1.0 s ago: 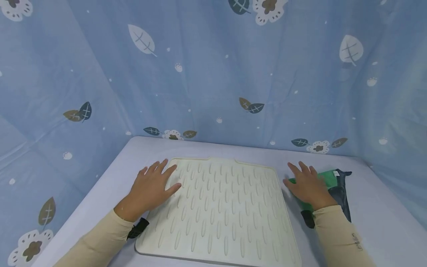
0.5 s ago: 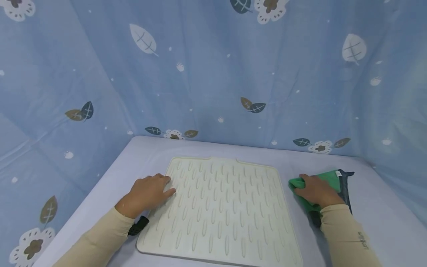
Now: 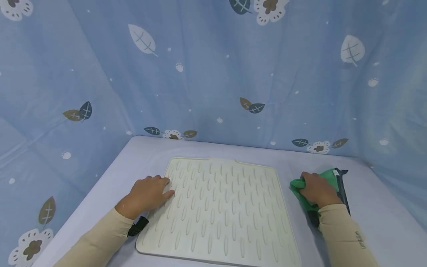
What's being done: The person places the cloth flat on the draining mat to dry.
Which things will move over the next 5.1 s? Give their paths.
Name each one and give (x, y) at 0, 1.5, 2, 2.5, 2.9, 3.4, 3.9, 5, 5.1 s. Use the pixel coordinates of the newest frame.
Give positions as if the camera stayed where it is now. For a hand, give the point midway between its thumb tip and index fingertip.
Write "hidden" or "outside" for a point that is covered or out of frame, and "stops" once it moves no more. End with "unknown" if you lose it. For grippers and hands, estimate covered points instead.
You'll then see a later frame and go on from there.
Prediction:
green cloth with dark trim: (324, 189) (303, 191) (293, 184) (283, 176) (272, 171) (253, 169) (235, 169) (232, 179) (232, 180)
right hand: (303, 186) (303, 168) (298, 163) (291, 161) (281, 160) (259, 158) (239, 158) (235, 176) (236, 178)

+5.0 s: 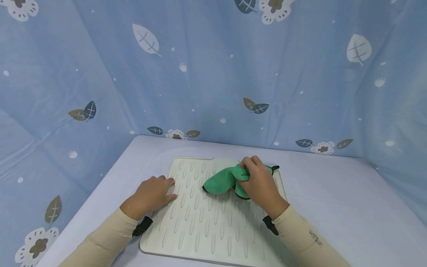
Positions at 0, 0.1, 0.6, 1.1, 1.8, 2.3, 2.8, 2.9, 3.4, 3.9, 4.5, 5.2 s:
left hand: (171, 192) (172, 192) (171, 192) (172, 192) (175, 189) (188, 189) (194, 195) (195, 196) (198, 200) (202, 200) (204, 201) (198, 193)
right hand: (239, 176) (240, 179) (242, 190) (242, 197) (243, 200) (242, 199) (238, 186) (240, 183) (245, 183) (244, 184) (242, 185) (241, 187)

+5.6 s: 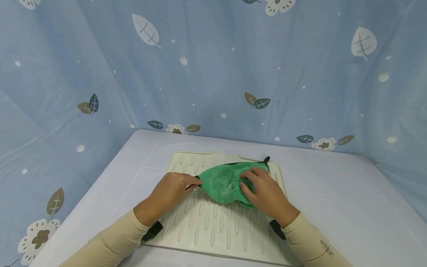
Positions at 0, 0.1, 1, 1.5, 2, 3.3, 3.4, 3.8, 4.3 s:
green cloth with dark trim: (233, 183) (233, 183) (230, 179) (229, 175) (228, 170) stops
left hand: (197, 187) (197, 187) (187, 175) (181, 170) (178, 166) (186, 179) (185, 178) (182, 173) (177, 167)
right hand: (240, 183) (240, 183) (239, 187) (247, 182) (254, 175) (250, 184) (251, 183) (256, 175) (259, 171)

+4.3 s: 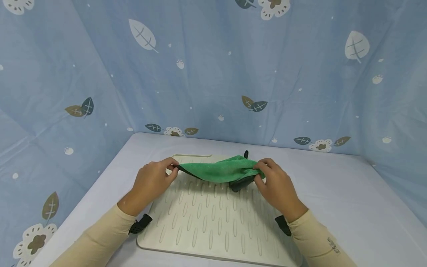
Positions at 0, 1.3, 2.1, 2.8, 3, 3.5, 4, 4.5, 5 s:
green cloth with dark trim: (223, 171) (224, 181) (221, 182) (221, 184) (221, 183) (222, 187) stops
left hand: (175, 169) (175, 185) (176, 183) (180, 188) (180, 188) (181, 190) (175, 189) (177, 191) (178, 187)
right hand: (256, 173) (254, 186) (231, 210) (235, 213) (234, 213) (239, 221) (248, 223) (238, 225) (237, 227)

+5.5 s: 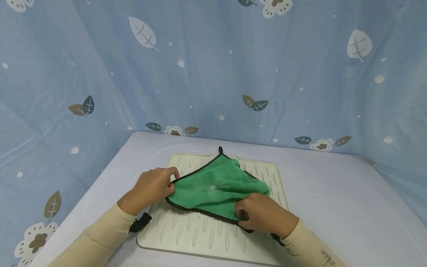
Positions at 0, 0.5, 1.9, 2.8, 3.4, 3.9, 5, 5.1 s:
green cloth with dark trim: (218, 191) (218, 192) (218, 197) (218, 200) (217, 202) (216, 203) stops
left hand: (172, 184) (177, 186) (174, 193) (174, 198) (177, 199) (172, 204) (189, 178) (189, 178)
right hand: (240, 226) (244, 215) (255, 222) (256, 224) (253, 225) (256, 226) (256, 180) (256, 179)

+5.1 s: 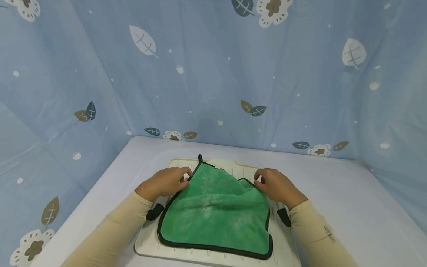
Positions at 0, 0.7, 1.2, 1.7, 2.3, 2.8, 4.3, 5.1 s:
left hand: (188, 182) (188, 184) (190, 183) (190, 181) (186, 182) (189, 181) (187, 181) (184, 171)
right hand: (254, 183) (254, 191) (249, 190) (251, 186) (253, 183) (251, 185) (246, 182) (254, 171)

